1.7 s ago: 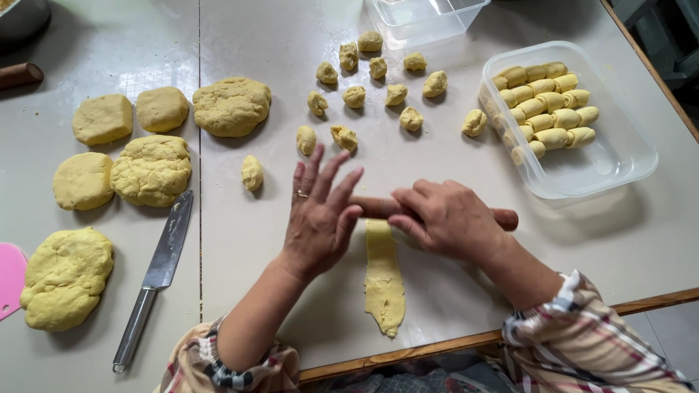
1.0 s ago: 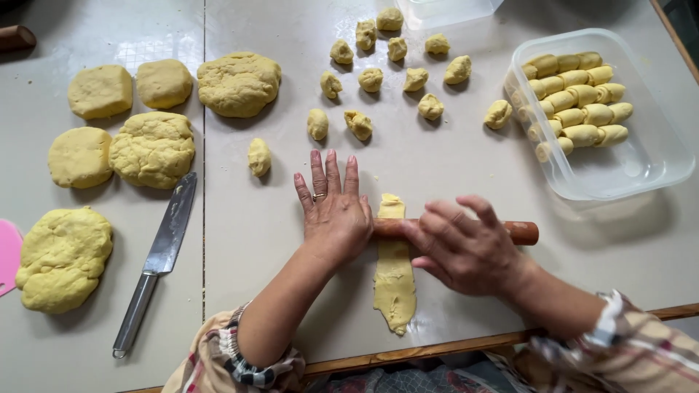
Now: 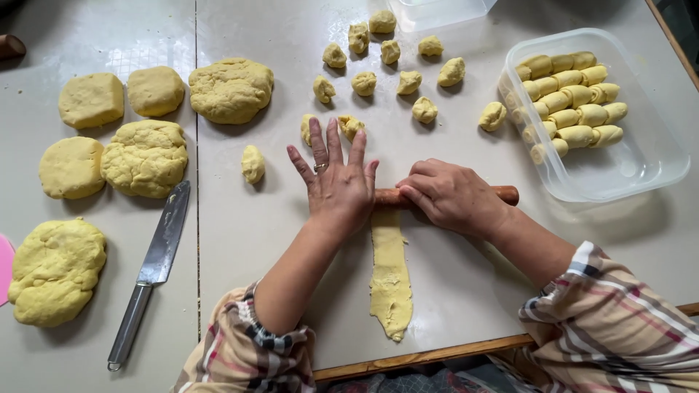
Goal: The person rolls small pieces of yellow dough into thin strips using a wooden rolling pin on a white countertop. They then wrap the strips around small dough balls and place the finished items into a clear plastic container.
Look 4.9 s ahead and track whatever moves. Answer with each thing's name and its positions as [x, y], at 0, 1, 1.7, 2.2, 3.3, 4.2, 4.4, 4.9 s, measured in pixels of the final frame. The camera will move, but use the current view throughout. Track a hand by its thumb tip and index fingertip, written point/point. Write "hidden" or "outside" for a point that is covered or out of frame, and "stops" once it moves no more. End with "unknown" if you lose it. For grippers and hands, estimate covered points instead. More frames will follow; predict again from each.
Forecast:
wooden rolling pin: [424, 196] [425, 287] [428, 338] [423, 300] [433, 327] [468, 336] [461, 338] [465, 300]
left hand: [378, 162]/[360, 134] [395, 249]/[379, 216] [386, 311]/[369, 263] [384, 260]/[357, 217] outside/[329, 378] [380, 354]/[414, 312] [389, 356]/[428, 315] [415, 372]/[406, 344]
right hand: [401, 189]/[406, 194] [391, 312]/[381, 262] [393, 352]/[396, 295] [385, 291]/[381, 244] [447, 345]/[433, 308] [458, 334]/[444, 316] [449, 337]/[439, 315] [474, 314]/[462, 281]

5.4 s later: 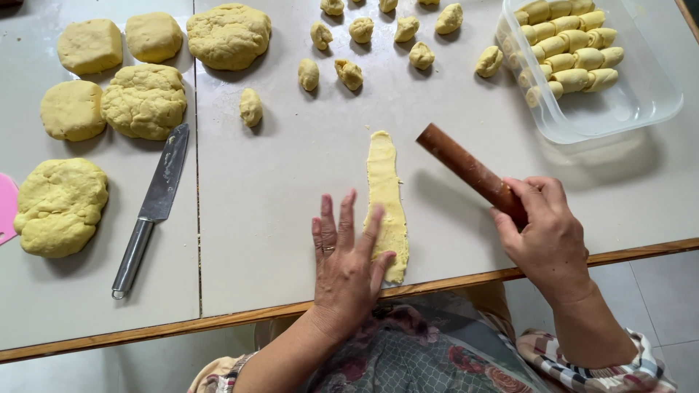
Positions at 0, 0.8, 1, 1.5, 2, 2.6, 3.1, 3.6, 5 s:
yellow dough strip: [386, 207] [386, 207] [386, 203] [385, 201] [383, 205] [383, 210] [384, 215] [383, 219] [382, 224]
left hand: [392, 252]/[379, 204] [420, 297]/[363, 206] [415, 278]/[356, 200] [417, 305]/[403, 236] [368, 208]/[348, 157] [376, 165]/[376, 146] [377, 163]/[377, 153] [378, 169]/[374, 159] [379, 176]/[380, 159]
right hand: [498, 214]/[507, 180] [498, 204]/[515, 170] [494, 213]/[501, 176] [497, 220]/[503, 183] [445, 165]/[431, 141] [405, 140]/[393, 101] [387, 150]/[387, 131] [385, 166]/[382, 159] [387, 183]/[382, 172]

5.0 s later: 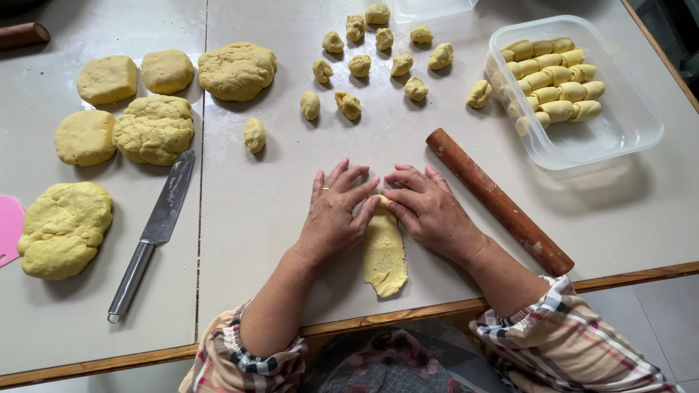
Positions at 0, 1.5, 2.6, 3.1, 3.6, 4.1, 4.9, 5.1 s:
yellow dough strip: [383, 247] [386, 259] [387, 273] [388, 286] [389, 309] [390, 246] [387, 277] [386, 284]
left hand: [379, 200]/[380, 183] [383, 248]/[380, 231] [386, 281]/[380, 261] [384, 298]/[379, 256] [394, 322]/[389, 297] [383, 243]/[378, 221] [387, 293]/[382, 243] [397, 303]/[384, 257]
right hand: [387, 207]/[382, 196] [391, 249]/[387, 232] [392, 284]/[383, 262] [401, 297]/[392, 276] [398, 323]/[392, 300] [403, 253]/[388, 232] [406, 287]/[391, 247] [410, 294]/[397, 245]

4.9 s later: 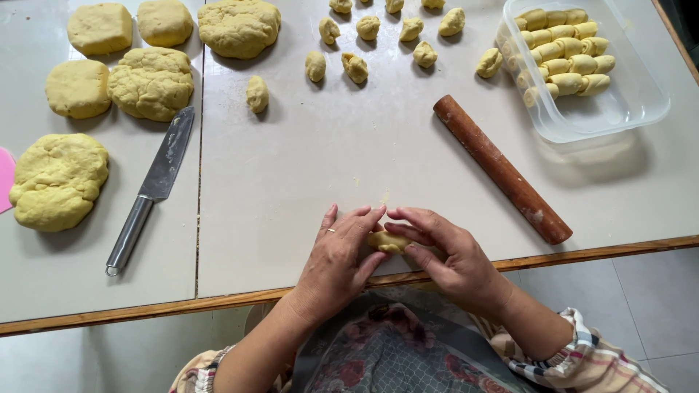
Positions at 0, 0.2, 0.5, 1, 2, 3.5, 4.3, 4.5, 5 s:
yellow dough strip: [388, 241] [386, 248] [400, 253] [533, 151] [598, 83] [609, 82] [597, 82] stops
left hand: [387, 258]/[383, 209] [396, 268]/[385, 223] [399, 260]/[398, 247] [422, 249]/[401, 190] [388, 256]/[351, 207] [595, 102]/[582, 86] [599, 106]/[588, 74] [554, 85]/[554, 57] [372, 168]/[366, 148]
right hand: [407, 250]/[394, 210] [410, 257]/[400, 208] [424, 238]/[414, 203] [546, 168]/[544, 134] [603, 99]/[597, 78] [627, 87]/[616, 69] [632, 78]/[622, 57] [604, 93]/[600, 75] [575, 103]/[579, 62]

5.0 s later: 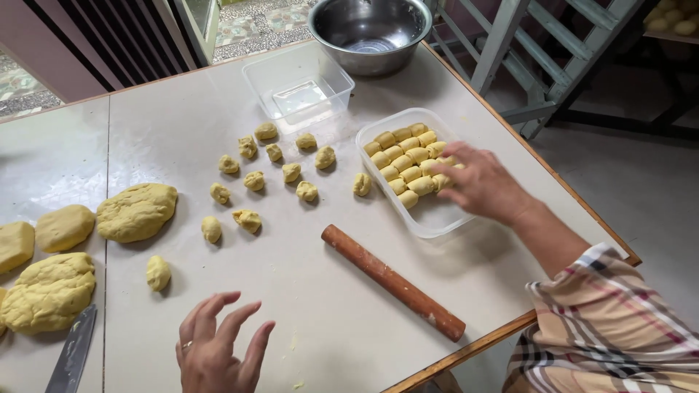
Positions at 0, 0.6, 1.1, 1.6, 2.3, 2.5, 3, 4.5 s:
small yellow dough piece: [247, 221] [247, 221] [253, 217] [267, 252] [292, 314] [284, 317] [294, 343] [284, 352]
left hand: [268, 323]/[257, 307] [236, 360]/[224, 342] [276, 226]/[261, 196] [329, 378]/[313, 332] [315, 314]/[276, 286] [302, 315]/[281, 287] [304, 361]/[301, 312] [252, 336]/[302, 310]
right hand: [442, 197]/[429, 168] [407, 196]/[404, 178] [388, 275]/[382, 242] [367, 272]/[366, 239] [377, 274]/[382, 240] [350, 294]/[347, 263] [310, 350]/[298, 348] [288, 372]/[260, 353]

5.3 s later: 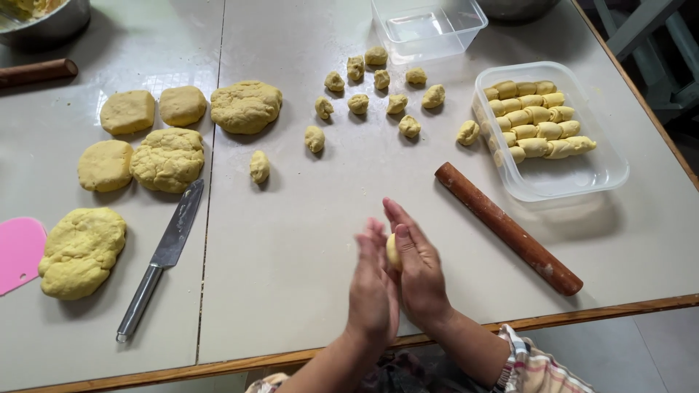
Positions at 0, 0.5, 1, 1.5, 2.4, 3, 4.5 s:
wooden rolling pin: [508, 228] [508, 228] [501, 230] [479, 233] [414, 254] [403, 234] [389, 194]
small yellow dough piece: [393, 251] [394, 253] [385, 255] [382, 257] [377, 248] [378, 245] [375, 239]
left hand: [358, 236]/[375, 220] [413, 262]/[379, 222] [384, 257]/[378, 240] [405, 273]/[372, 240] [370, 271]/[363, 242] [371, 228]/[356, 192] [372, 199]/[358, 165]
right hand: [386, 259]/[377, 217] [471, 218]/[477, 181] [470, 224]/[469, 190] [452, 237]/[447, 196] [392, 269]/[378, 240] [380, 235]/[375, 201] [379, 203]/[372, 191]

